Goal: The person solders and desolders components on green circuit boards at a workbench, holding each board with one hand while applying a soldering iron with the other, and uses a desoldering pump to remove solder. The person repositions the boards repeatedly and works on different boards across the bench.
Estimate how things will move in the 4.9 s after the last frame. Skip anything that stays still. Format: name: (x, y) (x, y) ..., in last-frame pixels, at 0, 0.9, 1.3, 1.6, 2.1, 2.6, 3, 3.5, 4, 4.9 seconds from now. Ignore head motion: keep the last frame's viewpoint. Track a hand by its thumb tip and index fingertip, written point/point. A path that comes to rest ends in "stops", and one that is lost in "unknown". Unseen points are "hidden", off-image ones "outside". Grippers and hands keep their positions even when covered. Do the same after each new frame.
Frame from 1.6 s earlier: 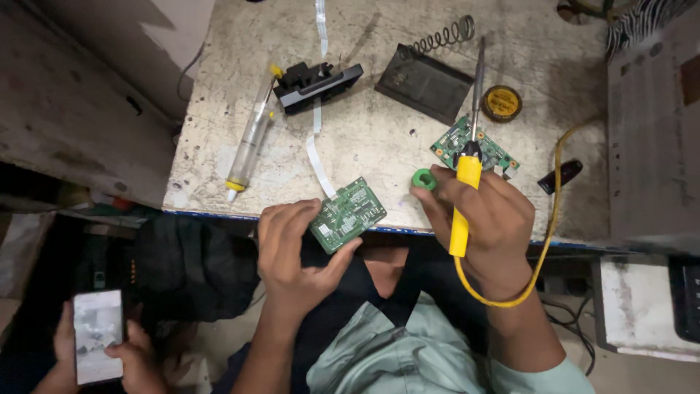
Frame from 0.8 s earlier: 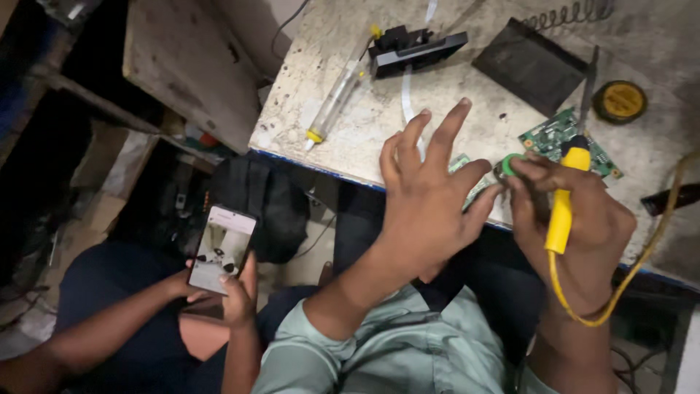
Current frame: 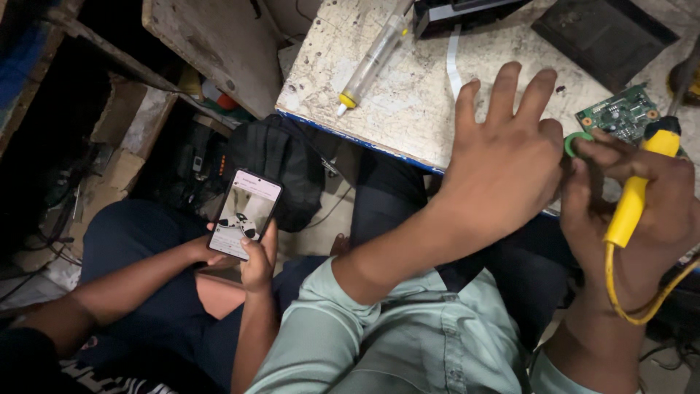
small green circuit board with white ribbon cable: hidden hidden hidden hidden (499, 179) (488, 177) (505, 161) (511, 152) (476, 138) (504, 107)
yellow soldering iron: (654, 155) (663, 153) (661, 150) (663, 146) (663, 149) (623, 168) (611, 162) (607, 170) (534, 176) (650, 151)
green solder wire spool: (577, 146) (613, 136) (618, 135) (625, 130) (632, 132) (662, 111) stops
left hand: (550, 163)/(535, 142) (557, 170)/(545, 134) (550, 177)/(545, 149) (551, 181)/(547, 155) (498, 215)/(473, 157) (482, 215)/(466, 152) (502, 193)/(499, 129) (472, 170)/(487, 121) (455, 180)/(460, 155) (478, 108)/(469, 111)
right hand: (580, 170)/(616, 177) (589, 153)/(625, 164) (589, 153)/(625, 157) (591, 153)/(628, 154) (590, 155)/(626, 139) (514, 211)/(579, 190) (527, 190)/(576, 180) (535, 177)/(563, 186) (508, 192)/(515, 197) (570, 158)/(610, 163)

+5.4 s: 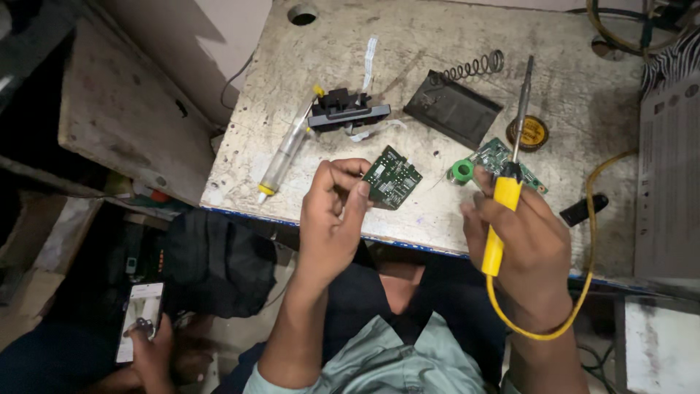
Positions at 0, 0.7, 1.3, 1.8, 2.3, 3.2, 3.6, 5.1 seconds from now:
small green circuit board with white ribbon cable: (390, 178) (381, 176) (381, 175) (379, 173) (410, 198) (400, 206) (390, 213) (373, 200)
yellow soldering iron: (507, 188) (565, 208) (549, 180) (534, 184) (447, 202) (459, 198) (552, 248) (514, 284)
larger green circuit board with connectors: (501, 165) (508, 180) (503, 171) (505, 162) stops
left hand: (367, 184)/(361, 186) (352, 183)/(349, 181) (351, 182)/(347, 182) (348, 181)/(344, 183) (382, 223)/(380, 224) (401, 256)/(368, 188) (400, 257)/(368, 195) (380, 240)/(335, 175)
right hand: (468, 205)/(483, 210) (554, 254)/(557, 222) (500, 201)/(518, 193) (487, 208)/(506, 196) (413, 228)/(437, 219) (424, 230)/(448, 218) (581, 289)/(557, 261) (506, 281)/(525, 278)

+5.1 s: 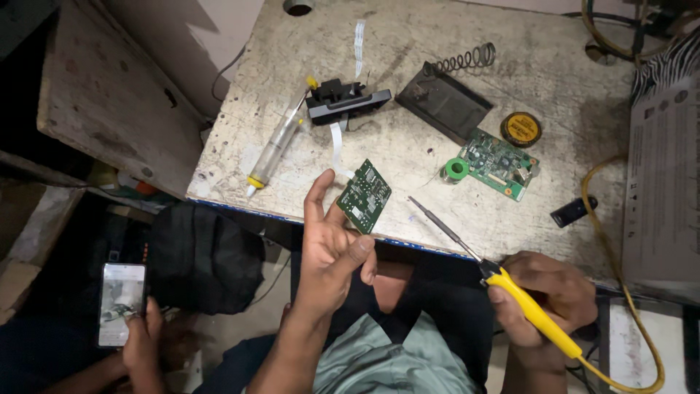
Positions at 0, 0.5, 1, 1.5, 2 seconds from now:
right hand: (496, 281)/(514, 278) (484, 285)/(510, 277) (484, 289)/(518, 288) (482, 283)/(513, 287) (485, 280)/(513, 286)

